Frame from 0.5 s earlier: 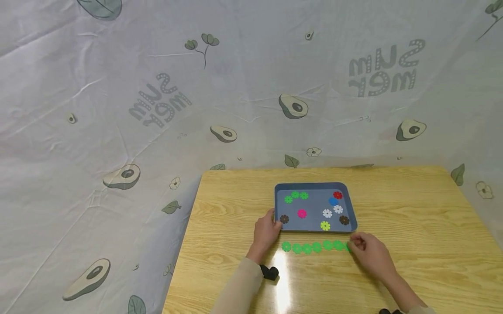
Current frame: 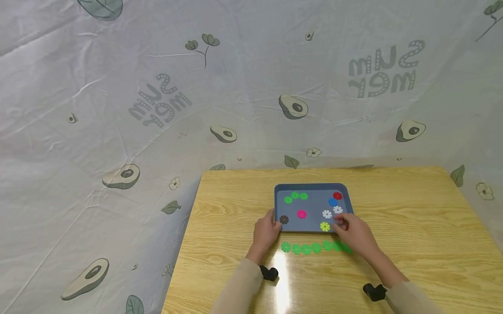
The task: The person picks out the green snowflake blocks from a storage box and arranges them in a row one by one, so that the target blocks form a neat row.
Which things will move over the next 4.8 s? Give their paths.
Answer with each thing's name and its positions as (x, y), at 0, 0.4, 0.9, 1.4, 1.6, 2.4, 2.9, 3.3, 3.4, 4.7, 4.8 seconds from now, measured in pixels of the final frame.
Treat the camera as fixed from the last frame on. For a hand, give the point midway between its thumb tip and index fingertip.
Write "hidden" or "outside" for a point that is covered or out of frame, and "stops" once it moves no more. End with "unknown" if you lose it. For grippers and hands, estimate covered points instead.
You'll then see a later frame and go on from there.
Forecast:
green snowflake block: (288, 200) (288, 200) (288, 200) (288, 201) (289, 202) (322, 207) (355, 229) (360, 243) (360, 246) stops
right hand: (336, 223) (307, 206) (293, 199) (293, 201) (293, 202) (325, 207) (359, 226) (364, 241) (364, 242) (353, 214) (346, 209)

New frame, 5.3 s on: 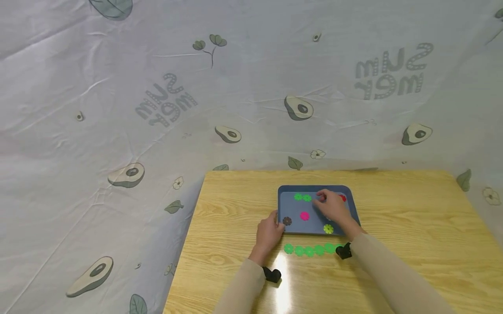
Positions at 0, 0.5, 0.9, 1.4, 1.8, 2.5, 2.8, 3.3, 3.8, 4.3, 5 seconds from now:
green snowflake block: (307, 198) (307, 198) (307, 198) (312, 197) (332, 207) (374, 246) (374, 248) stops
right hand: (320, 198) (313, 197) (312, 198) (317, 196) (337, 205) (379, 242) (380, 245) (378, 247) (367, 221) (318, 199) (305, 197)

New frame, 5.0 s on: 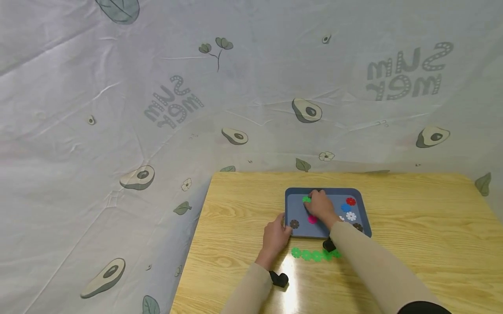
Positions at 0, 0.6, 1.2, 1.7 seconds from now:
green snowflake block: (307, 200) (320, 200) (392, 231) (398, 256)
right hand: (312, 200) (326, 200) (396, 228) (405, 253)

